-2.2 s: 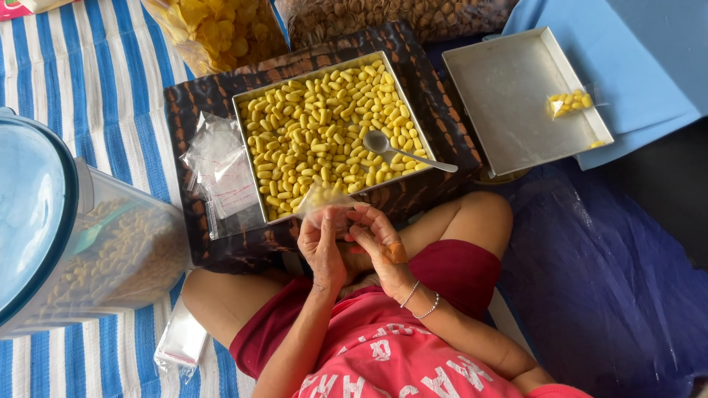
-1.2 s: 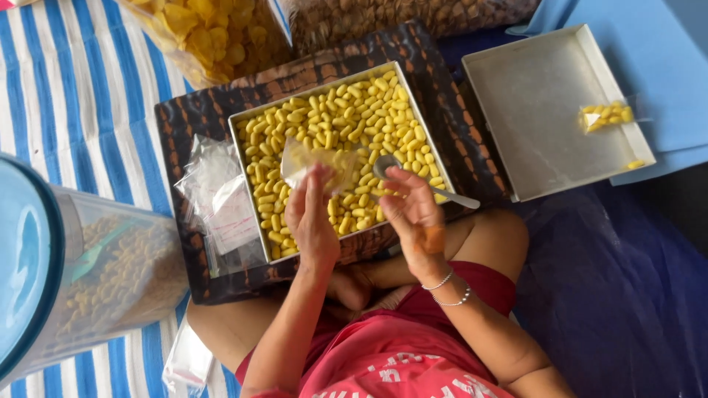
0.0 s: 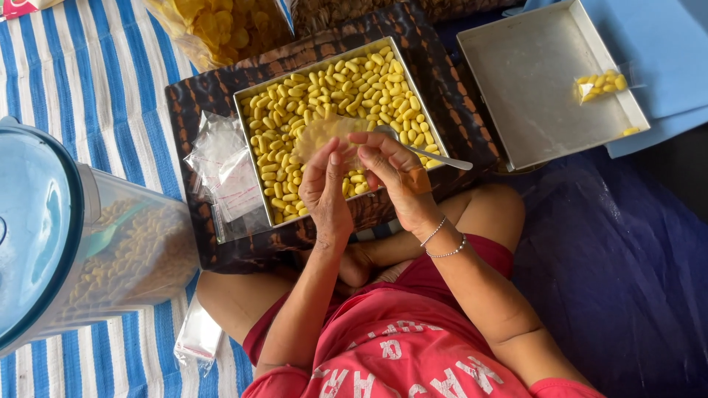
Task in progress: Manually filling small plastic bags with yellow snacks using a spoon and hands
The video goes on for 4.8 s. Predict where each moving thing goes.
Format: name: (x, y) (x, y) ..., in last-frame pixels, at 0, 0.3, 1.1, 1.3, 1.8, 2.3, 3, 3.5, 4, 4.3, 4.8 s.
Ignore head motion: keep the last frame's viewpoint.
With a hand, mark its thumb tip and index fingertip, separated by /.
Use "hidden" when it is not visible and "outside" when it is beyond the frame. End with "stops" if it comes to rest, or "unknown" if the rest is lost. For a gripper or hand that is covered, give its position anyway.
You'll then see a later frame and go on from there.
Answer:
small clear plastic bag: (333, 142) (328, 144) (332, 127) (334, 129) (340, 147) (335, 155) (334, 160) (335, 159) (313, 170) (308, 178) (288, 179)
metal spoon: (423, 153) (423, 153) (423, 153) (423, 153) (423, 153) (423, 153) (423, 153) (423, 153) (423, 153) (410, 131) (409, 134)
left hand: (337, 157)/(336, 140) (328, 155)/(326, 144) (333, 135)/(331, 144) (332, 142)/(337, 123) (331, 147)/(323, 120) (329, 146)/(309, 132) (327, 154)/(306, 134) (334, 161)/(316, 131) (293, 154)/(302, 132) (263, 159)/(282, 142) (245, 164)/(264, 145)
right hand: (361, 149)/(351, 137) (370, 148)/(360, 137) (360, 138)/(360, 133) (367, 133)/(364, 128) (357, 183)/(348, 167) (358, 178)/(350, 168) (359, 174)/(353, 159) (365, 162)/(336, 151) (366, 176)/(341, 162) (418, 142)/(417, 123) (415, 139)/(417, 135)

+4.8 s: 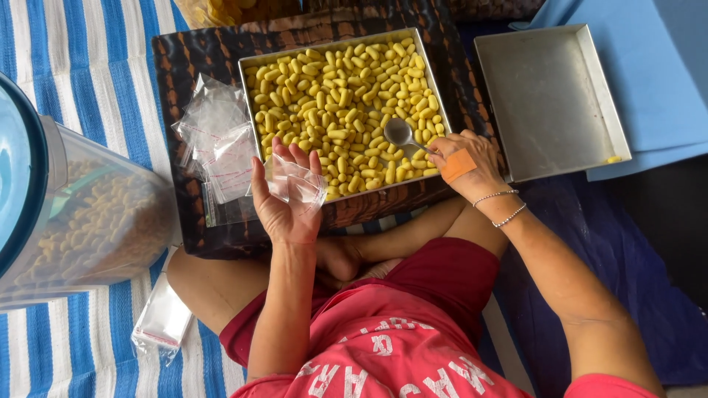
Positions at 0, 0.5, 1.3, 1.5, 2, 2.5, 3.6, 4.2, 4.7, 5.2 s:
small clear plastic bag: (297, 181) (284, 173) (281, 175) (289, 172) (328, 123) (340, 122) (353, 115) (319, 113) (313, 125) (324, 113)
metal spoon: (425, 148) (408, 76) (403, 123) (410, 123) (412, 118) (368, 130) (389, 114) (477, 85) (412, 138) (456, 93)
left hand: (251, 159)/(273, 138) (243, 153)/(257, 131) (236, 152)/(255, 131) (244, 147)/(264, 127) (291, 95)/(302, 82) (317, 102)/(326, 90) (329, 116)/(351, 107) (302, 133)/(312, 120) (287, 139)/(301, 128) (303, 135)/(305, 114)
right hand: (432, 156)/(434, 152) (421, 86)/(416, 79) (412, 132)/(404, 123) (419, 134)/(410, 122) (433, 125)/(418, 114) (377, 136)/(367, 123) (384, 109)/(366, 89) (514, 81)/(511, 55) (434, 123)/(429, 108) (489, 81)/(487, 61)

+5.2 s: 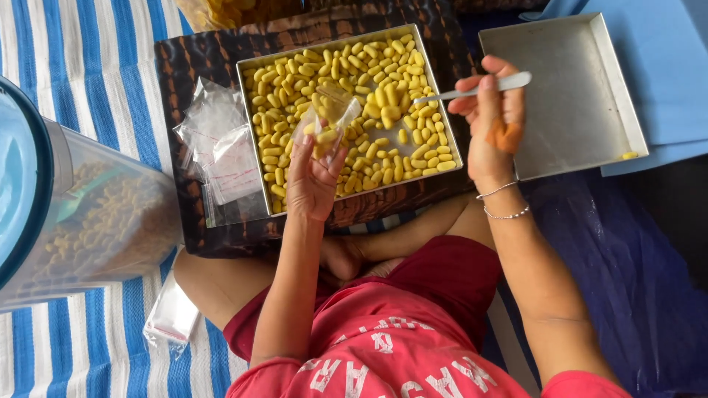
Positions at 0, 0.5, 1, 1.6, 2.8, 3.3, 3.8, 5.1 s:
small clear plastic bag: (327, 119) (341, 127) (346, 115) (345, 125) (299, 124) (311, 128) (412, 148) (599, 80)
metal spoon: (451, 95) (422, 85) (413, 66) (396, 87) (440, 144) (436, 155) stops
left hand: (307, 141)/(310, 121) (329, 137)/(327, 119) (331, 129)/(338, 113) (334, 129)/(330, 103) (277, 132)/(289, 115) (286, 138)/(310, 113) (382, 153)/(391, 127) (443, 173)/(462, 156)
right hand: (488, 83)/(486, 62) (455, 68)/(452, 46) (433, 56)/(428, 31) (420, 83)/(416, 58) (467, 140)/(474, 124) (457, 173)/(482, 139) (402, 185)/(422, 147) (603, 92)/(611, 86)

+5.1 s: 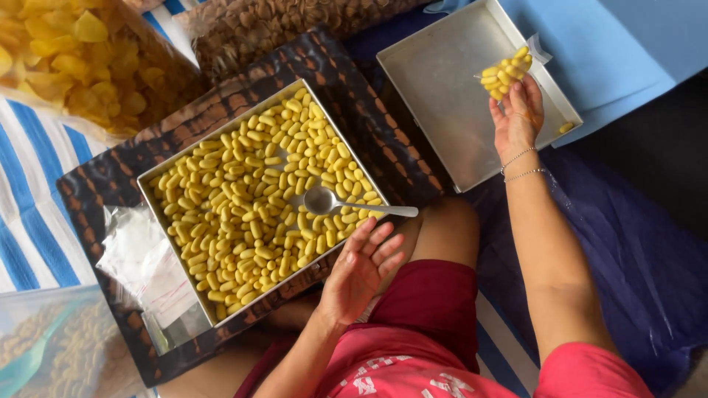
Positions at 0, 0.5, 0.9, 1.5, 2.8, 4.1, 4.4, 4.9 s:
small clear plastic bag: (509, 71) (528, 77) (526, 78) (520, 84) (501, 75) stops
small clear plastic bag: hidden hidden hidden hidden hidden (131, 261) (158, 279) (203, 288)
left hand: (353, 255)/(374, 220) (365, 257)/(386, 231) (364, 256)/(387, 232) (361, 260)/(385, 238) (241, 277)/(241, 252) (109, 283)/(120, 271) (138, 290)/(135, 286) (156, 309)/(191, 256)
right hand: (516, 84)/(523, 73) (534, 89)/(546, 79) (550, 77)/(547, 80) (543, 84)/(537, 82) (558, 93)/(571, 78) (183, 268)/(178, 224) (181, 299)/(173, 257) (214, 272)/(214, 261)

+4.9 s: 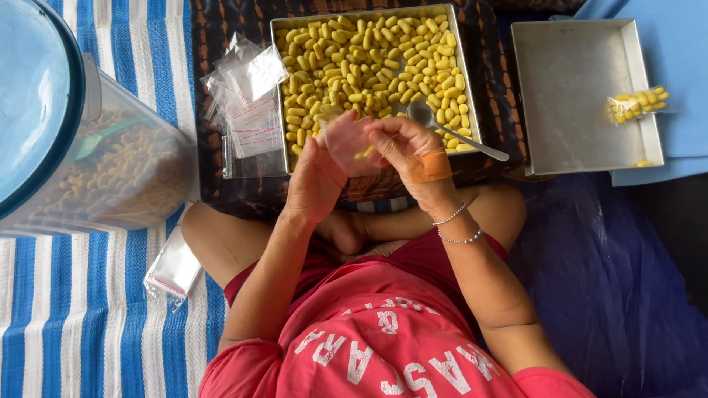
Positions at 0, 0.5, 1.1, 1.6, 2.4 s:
small clear plastic bag: (352, 144) (389, 150) (392, 143) (382, 132) (381, 137)
left hand: (315, 138)/(350, 114) (374, 170)/(370, 126) (373, 156)/(378, 147) (379, 144)/(369, 151) (362, 144)/(358, 153)
right hand: (373, 133)/(371, 127) (417, 112)/(413, 112) (415, 114)/(415, 107) (385, 143)/(396, 120) (381, 156)/(382, 131)

